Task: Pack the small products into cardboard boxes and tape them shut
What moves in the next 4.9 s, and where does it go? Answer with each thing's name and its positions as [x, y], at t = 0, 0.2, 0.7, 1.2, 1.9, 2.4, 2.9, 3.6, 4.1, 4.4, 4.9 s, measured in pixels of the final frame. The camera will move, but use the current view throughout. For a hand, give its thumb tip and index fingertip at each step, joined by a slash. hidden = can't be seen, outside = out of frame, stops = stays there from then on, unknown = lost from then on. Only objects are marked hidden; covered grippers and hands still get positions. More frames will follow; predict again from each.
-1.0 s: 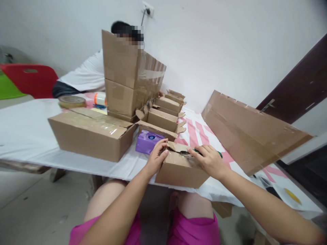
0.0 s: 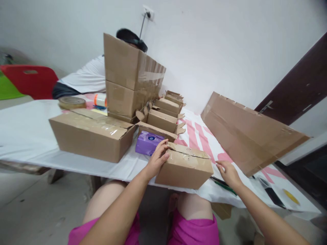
left hand: [168, 153]/[171, 149] [170, 155]/[172, 149] [172, 156]/[173, 150] [172, 157]/[173, 152] [172, 157]/[173, 152] [172, 158]/[173, 152] [171, 157]/[173, 152] [172, 158]/[173, 151] [171, 156]/[173, 150] [173, 156]/[173, 149] [154, 143]/[157, 142]
right hand: [217, 164]/[215, 164] [203, 156]/[202, 157] [191, 147]/[191, 150] [188, 147]/[188, 149] [190, 154]/[189, 154] [186, 148]/[185, 150] [187, 145]/[186, 147] [198, 146]/[198, 145] [245, 178]/[243, 178] [240, 209]/[236, 205] [254, 203]/[253, 204]

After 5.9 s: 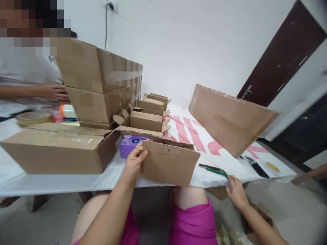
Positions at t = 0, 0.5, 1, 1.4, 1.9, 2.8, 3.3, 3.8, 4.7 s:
small cardboard box: [170, 163] [175, 167] [179, 167] [181, 164] [177, 162] [183, 165] [185, 164] [184, 164] [192, 185]
pink and blue wet wipes pack: hidden [175, 163] [175, 163] [175, 163] [175, 163] [175, 163] [176, 161] [177, 161] [194, 180]
left hand: [149, 150]/[148, 151] [142, 154]/[155, 164] [164, 172]/[159, 142] [170, 174]/[155, 142] [166, 172]/[159, 151] [166, 168]/[165, 155] [165, 167]/[167, 159] [167, 171]/[167, 162] [166, 190]/[164, 188]
right hand: [228, 185]/[226, 177] [227, 182]/[227, 177] [217, 161]/[214, 156] [170, 178]/[171, 168] [159, 180]/[153, 153] [188, 161]/[188, 146] [189, 168]/[183, 159] [190, 168]/[187, 162] [199, 177]/[198, 166]

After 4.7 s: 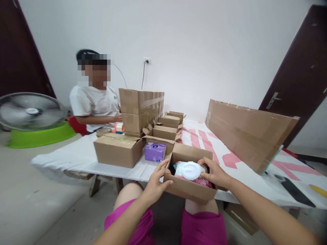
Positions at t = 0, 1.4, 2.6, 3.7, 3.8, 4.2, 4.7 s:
small cardboard box: [191, 178] [160, 160] [167, 144] [167, 134] stops
pink and blue wet wipes pack: [191, 173] [200, 180] [200, 179] [208, 139] [207, 151] [182, 168] [162, 159]
left hand: [171, 180]/[170, 178] [147, 166]/[146, 157] [158, 146]/[157, 140] [206, 139]/[201, 135] unknown
right hand: [199, 175]/[199, 167] [209, 178]/[210, 176] [210, 178]/[211, 177] [217, 139]/[218, 137] [216, 147]/[217, 146] [193, 166]/[194, 159] [185, 172]/[184, 171]

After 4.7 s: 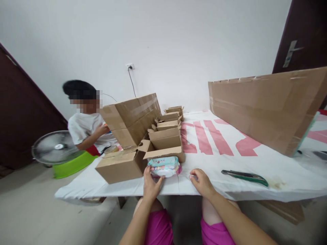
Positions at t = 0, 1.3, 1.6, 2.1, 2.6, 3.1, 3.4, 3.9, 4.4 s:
green utility knife: [246, 177] [246, 177] [246, 177] [246, 177] [246, 177] [246, 177] [246, 177] [253, 178] [209, 154]
pink and blue wet wipes pack: [164, 167] [165, 154] stops
taped cardboard box: [121, 166] [121, 166] [124, 164] [120, 168] [124, 170] [144, 185] [186, 183] [192, 178] [190, 178]
left hand: [161, 174]/[150, 165] [157, 168]/[152, 160] [130, 163]/[110, 160] [116, 178]/[104, 177] [102, 181]/[100, 177] [117, 184]/[124, 180] [156, 171]/[159, 162] [161, 167]/[165, 161] [161, 167]/[163, 159]
right hand: [192, 176]/[190, 175] [191, 176]/[192, 180] [191, 177]/[192, 180] [191, 177]/[191, 181] [190, 179]/[191, 182] [190, 180]/[188, 175] [211, 166]/[205, 164] [233, 173]/[230, 171] [197, 155]/[196, 146]

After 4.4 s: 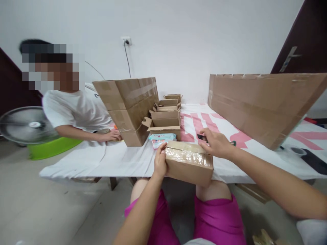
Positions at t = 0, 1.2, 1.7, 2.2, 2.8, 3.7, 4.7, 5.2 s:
green utility knife: [216, 140] [201, 144] [209, 146] [231, 154] [219, 153] hidden hidden hidden
taped cardboard box: [188, 163] [190, 167] [189, 167] [189, 165] [185, 157] [185, 154] [171, 151] [171, 151]
left hand: [164, 150]/[165, 144] [163, 151]/[163, 146] [163, 151]/[163, 146] [163, 151]/[164, 147] [167, 153]/[166, 139] [165, 138]/[168, 142] [164, 139]/[161, 141] [166, 144]/[171, 147]
right hand: [201, 141]/[200, 133] [185, 151]/[183, 149] [191, 153]/[189, 153] [210, 156]/[210, 158] [206, 143]/[206, 145] [212, 144]/[212, 144] [182, 147]/[178, 145] [182, 146]/[178, 144]

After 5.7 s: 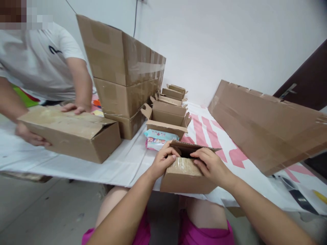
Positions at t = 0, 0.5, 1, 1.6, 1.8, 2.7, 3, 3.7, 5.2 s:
right hand: [196, 160]/[190, 158] [196, 159]/[194, 164] [202, 163]/[201, 170] [229, 166]/[231, 163] [224, 163]/[227, 154] [195, 156]/[186, 138] [193, 151]/[185, 141] [210, 155]/[207, 139] [263, 200]/[268, 203]

